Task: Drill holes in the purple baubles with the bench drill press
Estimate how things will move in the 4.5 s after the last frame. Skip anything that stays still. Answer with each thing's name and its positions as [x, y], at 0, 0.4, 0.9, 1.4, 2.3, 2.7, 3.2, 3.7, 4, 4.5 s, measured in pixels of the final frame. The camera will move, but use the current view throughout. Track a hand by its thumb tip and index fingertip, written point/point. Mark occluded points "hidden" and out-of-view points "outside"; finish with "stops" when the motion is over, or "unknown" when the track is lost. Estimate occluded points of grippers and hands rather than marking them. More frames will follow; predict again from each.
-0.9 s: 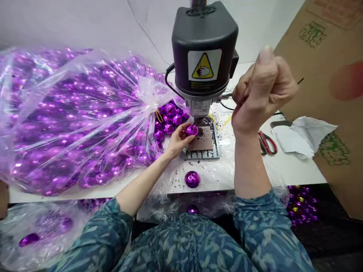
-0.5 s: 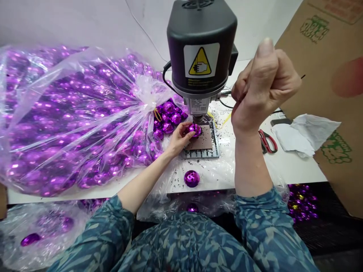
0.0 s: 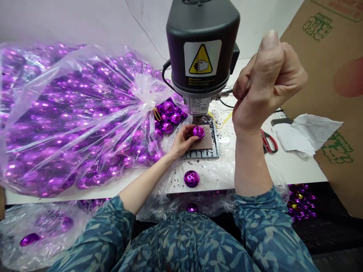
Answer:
drill press feed lever: [228, 91] [229, 91] [225, 95] [226, 98] [227, 90] [225, 90] [227, 91] [227, 91] [227, 91] [226, 96]
purple bauble: [198, 132] [198, 134] [198, 134] [198, 134] [194, 166] [194, 166] [194, 166] hidden hidden hidden
purple bauble: hidden hidden hidden hidden hidden [172, 128] [189, 136] [196, 134] stops
left hand: [200, 137]/[195, 127] [201, 139]/[195, 129] [201, 139]/[195, 129] [201, 139]/[195, 129] [187, 148]/[189, 143] [179, 134]/[176, 121] [194, 141]/[194, 129] [200, 140]/[198, 127] stops
right hand: [274, 35]/[255, 86] [276, 27]/[253, 85] [261, 81]/[252, 116] [247, 107]/[250, 124] [273, 36]/[253, 86] [279, 32]/[251, 86] [280, 34]/[251, 87] [294, 35]/[251, 88] [293, 35]/[255, 90] [260, 87]/[250, 119]

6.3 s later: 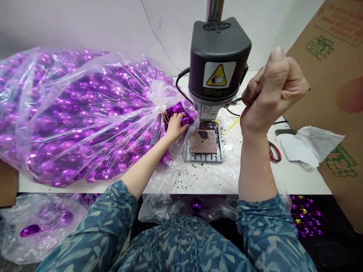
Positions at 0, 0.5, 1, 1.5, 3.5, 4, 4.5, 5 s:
purple bauble: [185, 121] [194, 134] [202, 137] [203, 137] [199, 205] hidden hidden hidden
clear plastic bag: [192, 206] [192, 206] [192, 206] [192, 206] [192, 206] [197, 211] [192, 235] [197, 219]
left hand: [188, 126]/[187, 118] [194, 133]/[193, 126] [205, 142]/[200, 131] [206, 144]/[202, 132] [190, 215]/[201, 215] [187, 217]/[186, 217] outside [183, 134]/[188, 132]
right hand: [295, 50]/[262, 91] [298, 56]/[262, 93] [304, 61]/[261, 95] [285, 67]/[259, 105] unknown

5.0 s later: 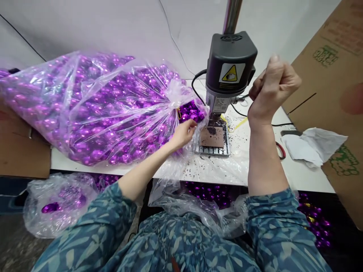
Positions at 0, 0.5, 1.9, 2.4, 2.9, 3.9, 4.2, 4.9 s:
purple bauble: hidden [193, 114] [212, 134] [212, 134] [212, 134] [209, 194] hidden hidden
left hand: [194, 128]/[199, 126] [196, 118]/[198, 111] [214, 140]/[211, 128] [214, 140]/[211, 128] [214, 140]/[211, 129] [208, 208]/[215, 196] [192, 132]/[202, 130] [203, 124]/[202, 120]
right hand: [279, 54]/[264, 86] [279, 51]/[265, 86] [284, 63]/[267, 92] [271, 89]/[260, 115] [260, 104]/[260, 123] [276, 67]/[263, 96] [277, 67]/[261, 97] [278, 69]/[262, 99]

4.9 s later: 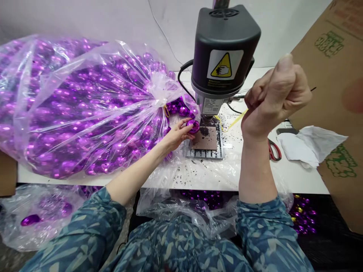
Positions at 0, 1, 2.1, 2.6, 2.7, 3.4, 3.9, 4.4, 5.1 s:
purple bauble: [193, 126] [199, 131] [204, 135] stops
left hand: [193, 125]/[193, 120] [203, 136]/[198, 127] [208, 141]/[203, 130] stops
right hand: [289, 60]/[262, 100] [299, 60]/[263, 96] [273, 96]/[256, 123] [262, 107]/[252, 126] [260, 108]/[254, 128] [274, 76]/[259, 112] [268, 96]/[256, 125] [256, 114]/[253, 130] [264, 103]/[251, 128]

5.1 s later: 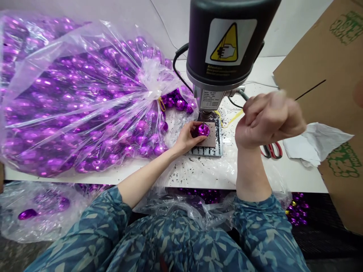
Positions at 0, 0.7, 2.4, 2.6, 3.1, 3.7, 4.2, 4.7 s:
drill press feed lever: [242, 94] [244, 89] [253, 88] [250, 90] [248, 90] [251, 89] [251, 89] [244, 92]
purple bauble: [204, 131] [192, 153] hidden hidden hidden hidden hidden hidden
purple bauble: hidden hidden [187, 114] [190, 129] [191, 130] [199, 128] [203, 132] [203, 131]
left hand: [206, 137]/[201, 125] [189, 152]/[191, 145] [191, 113]/[191, 107] [187, 121]/[190, 120] [191, 129]/[188, 121] [202, 133]/[195, 123] [207, 139]/[202, 126] [206, 139]/[202, 126]
right hand: [276, 97]/[256, 127] [324, 19]/[280, 79] [325, 27]/[273, 92] [322, 29]/[272, 91] [329, 28]/[272, 91] [333, 30]/[275, 90] [335, 32]/[276, 92] [299, 75]/[266, 118]

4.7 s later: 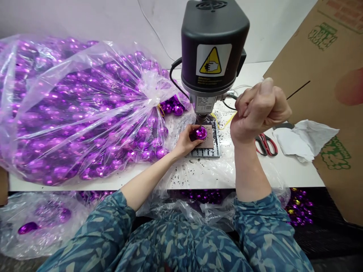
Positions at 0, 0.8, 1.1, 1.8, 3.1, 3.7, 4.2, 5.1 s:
purple bauble: hidden hidden hidden hidden [187, 131] [183, 136] [194, 131] [201, 133]
left hand: [204, 141]/[200, 128] [204, 141]/[200, 129] [202, 142]/[196, 129] [184, 135]/[192, 132] [183, 125]/[187, 127] [182, 131]/[185, 132] [197, 133]/[193, 126] [205, 138]/[199, 127]
right hand: [269, 82]/[253, 117] [242, 117]/[243, 133] [273, 59]/[250, 104] [277, 51]/[254, 98] [288, 51]/[255, 97] [281, 57]/[254, 100] [280, 59]/[253, 101] [270, 79]/[254, 115]

